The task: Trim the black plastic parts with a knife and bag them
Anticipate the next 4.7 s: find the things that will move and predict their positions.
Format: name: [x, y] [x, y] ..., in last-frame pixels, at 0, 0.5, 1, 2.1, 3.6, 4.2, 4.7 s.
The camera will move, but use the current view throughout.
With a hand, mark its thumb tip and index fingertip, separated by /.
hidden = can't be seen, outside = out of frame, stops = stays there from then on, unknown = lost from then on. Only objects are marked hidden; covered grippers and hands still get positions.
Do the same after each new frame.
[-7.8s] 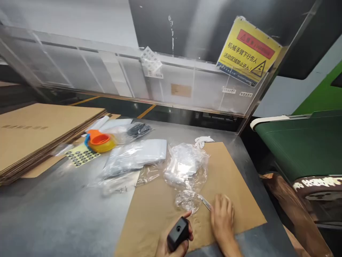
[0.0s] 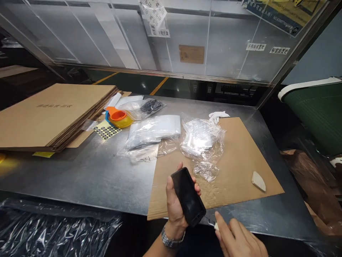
black plastic housing: [188, 196] [189, 197] [190, 197] [194, 196] [210, 235] [201, 211] [203, 219]
cream-handled utility knife: hidden hidden [216, 225] [216, 247] [234, 187] stops
left hand: [172, 176]/[181, 163] [172, 177]/[181, 163] [174, 177]/[182, 164] [180, 178]/[188, 162] [211, 195]/[225, 223] [189, 183]/[196, 179] [201, 186]/[215, 202]

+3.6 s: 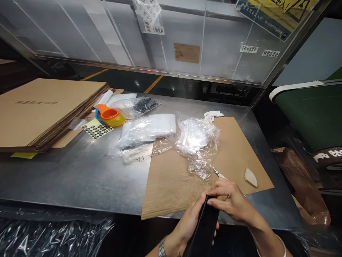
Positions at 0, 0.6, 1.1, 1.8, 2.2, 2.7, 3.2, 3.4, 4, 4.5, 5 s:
black plastic housing: [204, 228] [195, 207] [197, 215] [198, 185] [197, 187] [197, 188] [197, 188] [197, 188] [197, 188] [199, 205] [194, 199]
small clear plastic bag: hidden hidden hidden hidden [196, 152] [202, 151] [202, 155] [201, 158] [180, 170] [187, 182] [184, 181]
left hand: [205, 192]/[218, 218] [184, 181]/[191, 177] [195, 183]/[210, 198] [196, 177]/[191, 166] [193, 173]/[194, 164] [202, 145]/[203, 149] [207, 153]/[204, 155] [203, 156]/[204, 163] [173, 171]/[177, 165] [184, 186]/[190, 182] [188, 198]/[194, 190]
right hand: [207, 199]/[206, 202] [200, 217]/[208, 229] [202, 184]/[203, 191] [200, 153]/[201, 153] [196, 153]/[197, 151] [202, 146]/[202, 148] [206, 152]/[207, 158] [205, 155]/[204, 162] [202, 189]/[203, 188] [203, 203]/[206, 216] [200, 202]/[199, 202]

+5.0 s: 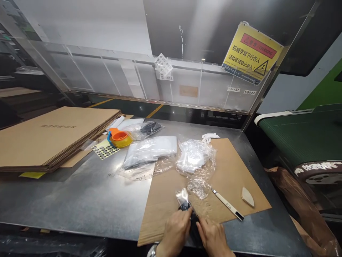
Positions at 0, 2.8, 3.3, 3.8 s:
black plastic housing: hidden outside [277, 140] [197, 207]
right hand: [199, 223]/[197, 225] outside [285, 148]/[286, 141] [239, 192]/[242, 187]

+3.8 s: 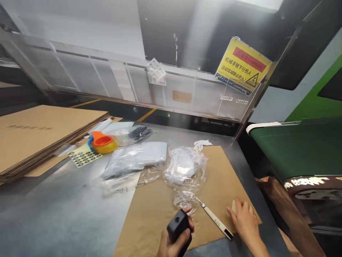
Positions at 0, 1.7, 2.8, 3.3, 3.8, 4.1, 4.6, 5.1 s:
black plastic housing: [179, 231] [178, 246] [179, 249] [184, 249] [184, 251] [186, 255] outside outside
beige wedge-shaped pad: [235, 208] [205, 252] outside [226, 204] stops
left hand: [189, 227]/[189, 211] [167, 217]/[184, 212] [178, 217]/[186, 223] [183, 233]/[175, 214] outside/[183, 223] outside/[189, 232] outside/[191, 238] outside/[191, 242]
right hand: [228, 207]/[231, 201] outside/[202, 240] outside [222, 207]/[224, 198] [192, 234]/[188, 227] [191, 242]/[191, 238] [193, 251]/[193, 243] [192, 256]/[192, 245]

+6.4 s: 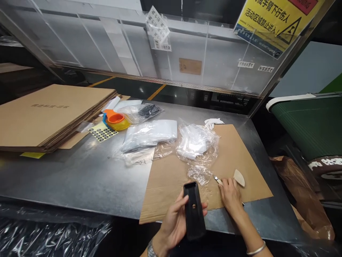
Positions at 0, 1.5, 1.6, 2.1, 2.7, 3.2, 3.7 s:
black plastic housing: [194, 211] [181, 197] stops
cream-handled utility knife: [221, 183] [192, 232] [191, 232] [205, 214] [202, 221] stops
left hand: [191, 195]/[194, 186] [166, 184]/[170, 171] stops
right hand: [219, 182]/[221, 183] [191, 238]/[199, 254] [188, 236]/[197, 251] [212, 224]/[204, 210] [208, 223]/[204, 211] stops

